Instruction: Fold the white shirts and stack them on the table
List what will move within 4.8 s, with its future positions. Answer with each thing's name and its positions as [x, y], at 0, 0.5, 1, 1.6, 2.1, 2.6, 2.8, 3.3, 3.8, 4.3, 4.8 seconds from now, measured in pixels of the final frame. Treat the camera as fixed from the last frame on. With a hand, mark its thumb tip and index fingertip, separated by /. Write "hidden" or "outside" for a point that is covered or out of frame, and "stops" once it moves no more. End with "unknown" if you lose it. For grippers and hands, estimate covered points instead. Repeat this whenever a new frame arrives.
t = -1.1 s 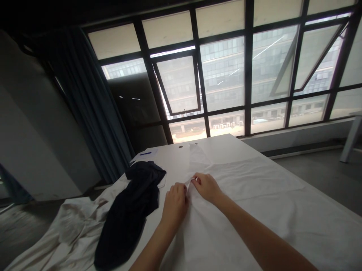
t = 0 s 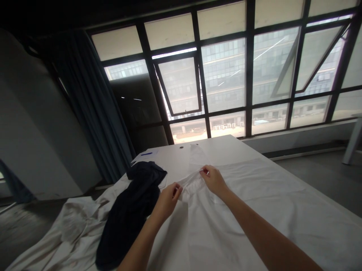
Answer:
white shirt: [223, 211] [224, 211] [223, 211] [223, 211] [223, 211] [223, 212] [222, 212] [226, 198] [225, 205] stops
left hand: [181, 189]/[181, 193] [179, 188]/[178, 191] [176, 184]/[176, 187] [173, 191]/[170, 189] [175, 198]/[176, 190] [183, 194]/[184, 190] [184, 194]/[183, 196] [167, 225]/[169, 221] [187, 215]/[185, 193] [177, 206]/[181, 202] [169, 201]/[170, 199]
right hand: [202, 172]/[201, 173] [204, 169]/[203, 170] [203, 167]/[204, 169] [199, 172]/[200, 175] [195, 177]/[197, 180] [195, 177]/[195, 181] [195, 177]/[195, 181] [191, 197]/[190, 194] [188, 213]/[188, 205] [191, 207]/[190, 206] [185, 221]/[182, 216]

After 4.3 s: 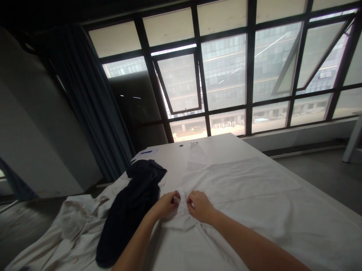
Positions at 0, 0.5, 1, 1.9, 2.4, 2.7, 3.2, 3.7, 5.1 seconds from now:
white shirt: [226, 203] [225, 203] [222, 207] [221, 214] [221, 213] [219, 211] [221, 202] [219, 194] [218, 194]
left hand: [177, 204]/[180, 200] [168, 199]/[169, 197] unknown
right hand: [190, 204]/[189, 203] [184, 219]/[182, 214] [176, 251]/[165, 231] [198, 199]/[198, 186] [199, 191]/[201, 180] [206, 194]/[206, 184] [259, 205]/[254, 190] [243, 184]/[241, 174] [260, 183]/[258, 174]

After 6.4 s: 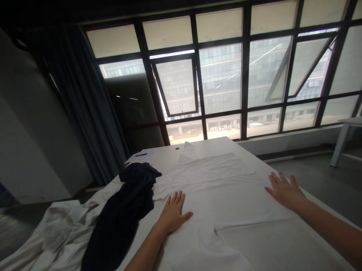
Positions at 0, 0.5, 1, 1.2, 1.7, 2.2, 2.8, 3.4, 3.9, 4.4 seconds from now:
left hand: [191, 214]/[185, 194] [187, 207]/[186, 195] [186, 208]/[184, 195] [187, 207]/[184, 195] [188, 204]/[183, 191] [186, 208]/[178, 191] [202, 197]/[199, 187] [182, 201]/[178, 191] [194, 204]/[195, 192] [182, 212]/[176, 196]

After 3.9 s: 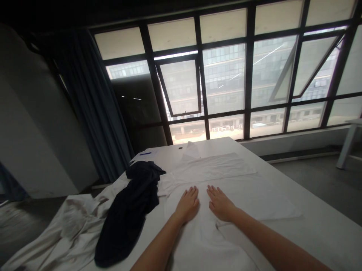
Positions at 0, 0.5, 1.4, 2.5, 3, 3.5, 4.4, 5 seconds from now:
white shirt: [209, 196] [216, 197] [215, 205] [216, 209] [218, 209] [217, 212] stops
left hand: [197, 201]/[198, 190] [186, 208]/[180, 193] [203, 206]/[200, 193] [190, 203]/[180, 192] [210, 208]/[208, 194] [189, 196]/[182, 187] unknown
right hand: [210, 203]/[207, 189] [256, 201]/[255, 188] [225, 198]/[221, 189] [249, 189]/[251, 179] [232, 197]/[225, 187] [240, 188]/[242, 178] [205, 192]/[207, 181] [217, 186]/[218, 176]

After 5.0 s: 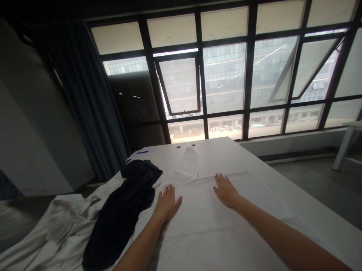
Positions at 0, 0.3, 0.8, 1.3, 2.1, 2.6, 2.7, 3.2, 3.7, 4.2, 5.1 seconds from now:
white shirt: [215, 215] [221, 208] [215, 214] [215, 214] [213, 199] [214, 196] [210, 198] [214, 201] [212, 190] stops
right hand: [215, 187]/[215, 177] [185, 201]/[187, 189] [253, 182]/[256, 174] [248, 230]/[245, 209] [235, 183]/[237, 174] [210, 205]/[208, 192] [213, 209]/[211, 194] [276, 207]/[271, 195] [247, 197]/[245, 185] [245, 190]/[244, 181] [214, 247]/[212, 242]

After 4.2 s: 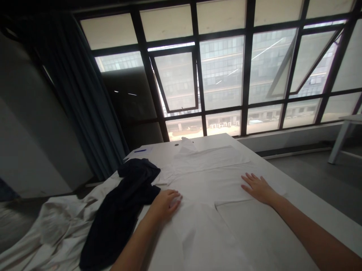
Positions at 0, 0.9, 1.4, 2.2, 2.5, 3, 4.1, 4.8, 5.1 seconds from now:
white shirt: [209, 184] [209, 185] [210, 184] [210, 183] [210, 184] [210, 183] [212, 200] [212, 197] [210, 194]
left hand: [182, 203]/[182, 197] [199, 215]/[196, 214] [191, 212]/[196, 203] [188, 195]/[187, 200] [191, 204]/[190, 198] unknown
right hand: [243, 186]/[242, 177] [212, 245]/[210, 240] [218, 246]/[215, 242] [217, 255]/[206, 235] outside/[205, 245] [214, 207]/[213, 207] [241, 225]/[238, 219] [238, 173]/[236, 172] [227, 154]/[221, 153]

